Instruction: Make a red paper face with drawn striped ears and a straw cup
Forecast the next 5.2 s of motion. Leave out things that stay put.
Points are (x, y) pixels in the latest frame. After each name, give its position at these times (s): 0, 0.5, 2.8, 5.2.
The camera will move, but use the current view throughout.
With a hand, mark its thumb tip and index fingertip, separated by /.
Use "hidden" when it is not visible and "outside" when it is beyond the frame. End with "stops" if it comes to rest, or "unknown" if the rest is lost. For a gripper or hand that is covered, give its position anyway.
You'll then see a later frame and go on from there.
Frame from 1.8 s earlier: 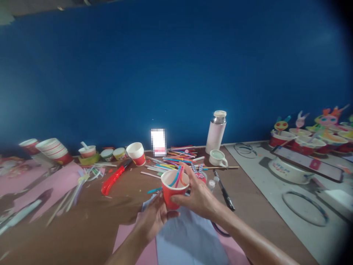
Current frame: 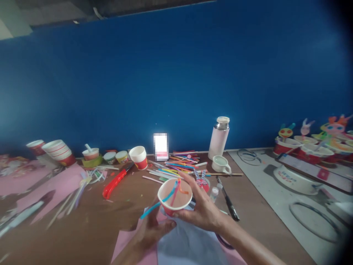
red paper cup with straws: (175, 199) (167, 203) (184, 216) (176, 213)
right hand: (176, 213)/(181, 173) (172, 218)/(174, 178) (181, 230)/(180, 204) (180, 229)/(181, 204)

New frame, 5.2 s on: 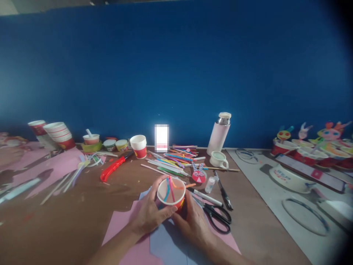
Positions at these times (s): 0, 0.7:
red paper cup with straws: (172, 195) (161, 187)
left hand: (175, 204)/(166, 174) (163, 195)/(160, 168)
right hand: (174, 211)/(177, 189) (177, 211)/(174, 205)

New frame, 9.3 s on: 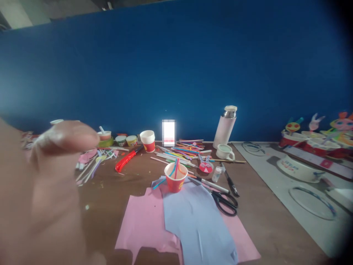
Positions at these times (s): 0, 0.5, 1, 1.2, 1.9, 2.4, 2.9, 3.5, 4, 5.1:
red paper cup with straws: (176, 178) (176, 178) (176, 178) (176, 178) (180, 182) (183, 181) (182, 182) (179, 181) (179, 184) (182, 184)

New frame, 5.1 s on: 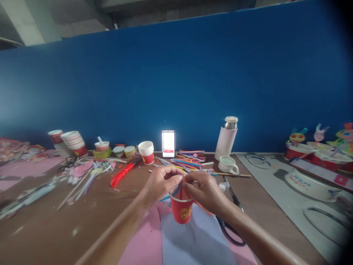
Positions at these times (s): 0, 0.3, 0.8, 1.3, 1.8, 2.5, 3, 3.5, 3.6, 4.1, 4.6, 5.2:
red paper cup with straws: (182, 205) (181, 208) (164, 183) (172, 185) (173, 185) (173, 188) stops
red paper face with striped ears: (208, 183) (208, 183) (208, 183) (208, 183) (208, 183) (206, 183) (206, 183) (204, 162) (202, 162) (200, 161) (212, 170) (216, 162)
left hand: (184, 177)/(185, 178) (182, 178)/(183, 180) (163, 161)/(164, 160) (169, 170)/(172, 170) (172, 171)/(175, 171) (174, 173)/(177, 171) (172, 172)/(176, 169) (167, 163)/(169, 164) (168, 163)/(171, 167) (181, 172)/(183, 177) (178, 170)/(179, 174) (176, 170)/(179, 174)
right hand: (185, 182)/(186, 190) (183, 183)/(184, 190) (199, 164)/(196, 164) (211, 158)/(206, 159) (209, 161)/(206, 164) (203, 186)/(206, 183) (205, 181)/(206, 180) (209, 162)/(205, 163) (208, 159)/(203, 161) (205, 163)/(201, 165) (213, 170)/(212, 168) (217, 164)/(217, 168)

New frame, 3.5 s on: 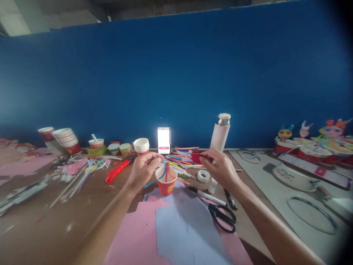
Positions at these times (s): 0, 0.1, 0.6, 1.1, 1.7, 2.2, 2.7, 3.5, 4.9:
red paper face with striped ears: (197, 158) (195, 157) (193, 155) (205, 165) (208, 157) (250, 192) (255, 219) (251, 222) (251, 222)
small clear glue bottle: (212, 185) (212, 185) (212, 185) (212, 185) (212, 185) (212, 185) (212, 185) (213, 185) (216, 170)
left hand: (161, 158)/(163, 160) (162, 159)/(165, 162) (174, 167)/(176, 171) (171, 164)/(173, 169) (169, 165)/(172, 169) (168, 162)/(170, 167) (176, 174)/(178, 180) (197, 229)/(184, 241) (195, 217)/(196, 211)
right hand: (202, 157)/(198, 158) (201, 154)/(196, 157) (197, 157)/(194, 160) (207, 165)/(206, 164) (210, 159)/(210, 163) (254, 194)/(258, 205) (261, 222)/(259, 213) (214, 186)/(211, 172) (213, 173)/(214, 173)

